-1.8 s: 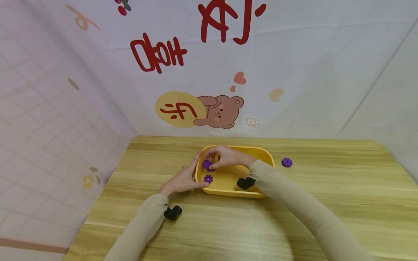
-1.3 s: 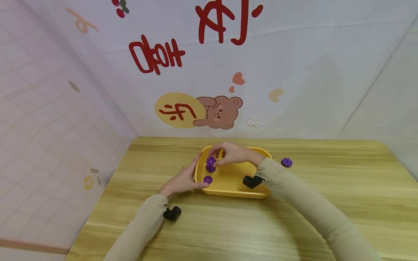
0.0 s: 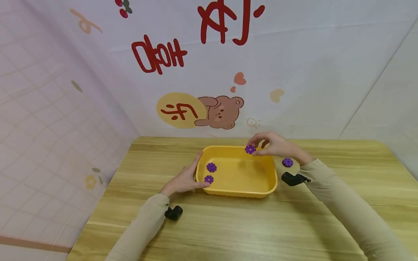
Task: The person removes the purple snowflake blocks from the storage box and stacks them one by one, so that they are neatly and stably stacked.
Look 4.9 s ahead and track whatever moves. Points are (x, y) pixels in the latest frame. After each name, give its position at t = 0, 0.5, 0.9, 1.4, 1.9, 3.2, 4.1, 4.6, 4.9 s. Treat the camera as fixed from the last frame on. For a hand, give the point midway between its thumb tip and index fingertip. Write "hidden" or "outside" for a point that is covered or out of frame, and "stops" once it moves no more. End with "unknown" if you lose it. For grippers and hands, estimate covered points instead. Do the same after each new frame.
purple snowflake block: (250, 149) (260, 152) (270, 152) (283, 151) (287, 158) stops
right hand: (251, 151) (262, 154) (273, 154) (286, 152) (290, 159) (290, 161) (290, 157) (269, 146) (256, 144)

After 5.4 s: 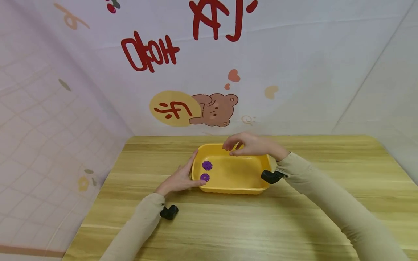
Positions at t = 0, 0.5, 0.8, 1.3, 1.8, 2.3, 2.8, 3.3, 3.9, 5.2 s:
right hand: (227, 153) (214, 160) (209, 164) (206, 165) (206, 165) (208, 166) (208, 168) (208, 171) (206, 172) (208, 163)

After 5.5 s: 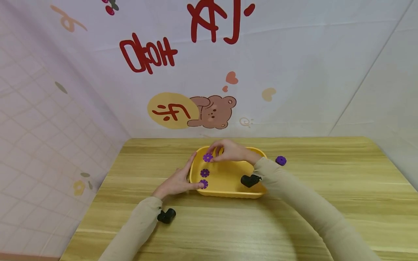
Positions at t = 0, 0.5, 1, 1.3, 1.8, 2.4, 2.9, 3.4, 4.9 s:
purple snowflake block: (208, 157) (223, 156) (238, 155) (250, 153) (265, 150) (277, 151) (283, 156) (281, 158) (281, 160)
right hand: (209, 159) (225, 158) (240, 157) (252, 155) (268, 152) (281, 152) (286, 158) stops

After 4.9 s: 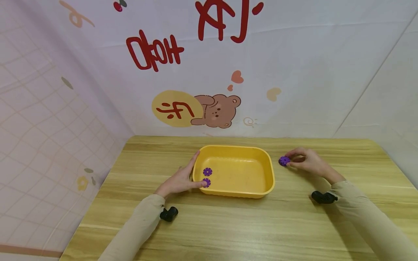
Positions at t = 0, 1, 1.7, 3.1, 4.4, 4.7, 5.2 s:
purple snowflake block: (208, 172) (208, 172) (208, 172) (208, 172) (207, 172) (206, 171) (205, 163)
right hand: (289, 161) (277, 148) (249, 143) (211, 166) (206, 174) (206, 173) (205, 164)

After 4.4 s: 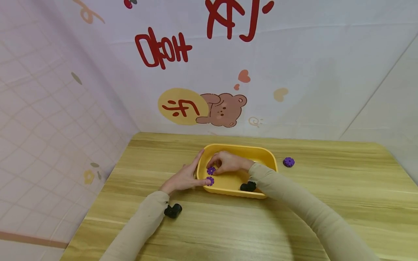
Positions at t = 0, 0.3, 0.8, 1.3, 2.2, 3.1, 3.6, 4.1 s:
purple snowflake block: (212, 170) (211, 169) (210, 161) (216, 156) (240, 151) (270, 148) (283, 153) (291, 158)
right hand: (210, 172) (210, 171) (210, 163) (215, 159) (239, 152) (271, 150) (284, 154) (292, 158)

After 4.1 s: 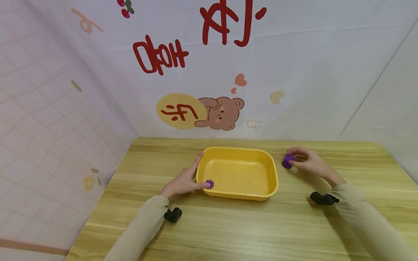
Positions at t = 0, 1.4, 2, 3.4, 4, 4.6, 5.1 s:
right hand: (290, 159) (289, 162) (294, 155) (242, 155) (228, 166) (213, 179) (208, 184)

